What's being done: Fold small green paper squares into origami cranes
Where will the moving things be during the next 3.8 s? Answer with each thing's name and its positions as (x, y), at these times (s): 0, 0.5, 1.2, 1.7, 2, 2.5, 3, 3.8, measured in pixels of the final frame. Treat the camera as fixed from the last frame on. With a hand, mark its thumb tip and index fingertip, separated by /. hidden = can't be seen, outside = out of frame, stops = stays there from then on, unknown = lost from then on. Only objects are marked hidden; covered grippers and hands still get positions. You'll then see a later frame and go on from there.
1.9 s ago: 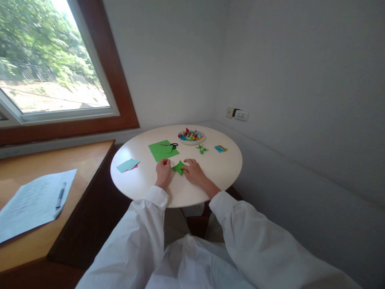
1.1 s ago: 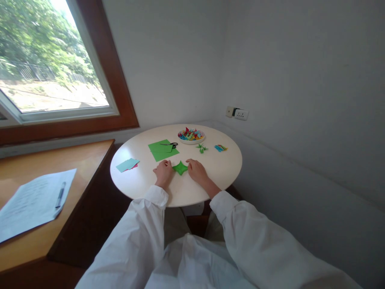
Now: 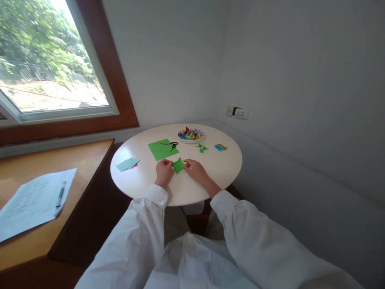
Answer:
left hand: (171, 162)/(172, 164) (176, 160)/(177, 160) (181, 164)/(182, 159) (182, 165)/(182, 162) (182, 164)/(181, 162) (184, 165)/(182, 164) stops

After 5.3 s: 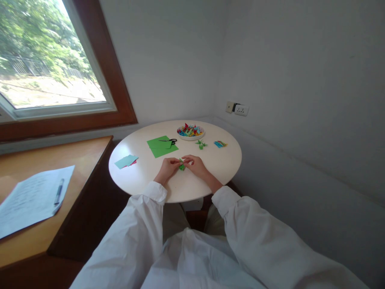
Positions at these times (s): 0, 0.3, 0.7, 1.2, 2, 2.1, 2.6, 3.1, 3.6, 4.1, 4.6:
small green origami paper: (182, 165) (182, 166) (182, 165) (182, 166) (179, 162) (178, 161) (177, 161) (178, 162) (184, 156) stops

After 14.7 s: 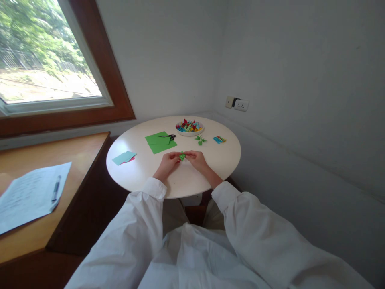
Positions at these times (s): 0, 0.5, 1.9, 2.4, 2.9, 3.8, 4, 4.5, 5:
left hand: (182, 158)/(183, 154) (183, 158)/(184, 154) (183, 156)/(182, 157) (183, 156)/(182, 157) (186, 156)/(183, 159) (186, 155)/(185, 160) stops

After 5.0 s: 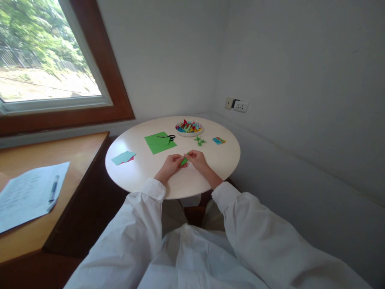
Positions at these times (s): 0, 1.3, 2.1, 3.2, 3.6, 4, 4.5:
left hand: (187, 157)/(185, 162) (182, 154)/(179, 152) (182, 155)/(182, 155) (185, 158)/(183, 160) (187, 160)/(183, 160) (184, 158)/(180, 155) (183, 156)/(182, 159)
right hand: (184, 155)/(188, 157) (190, 149)/(189, 157) (188, 151)/(189, 159) (185, 154)/(185, 156) stops

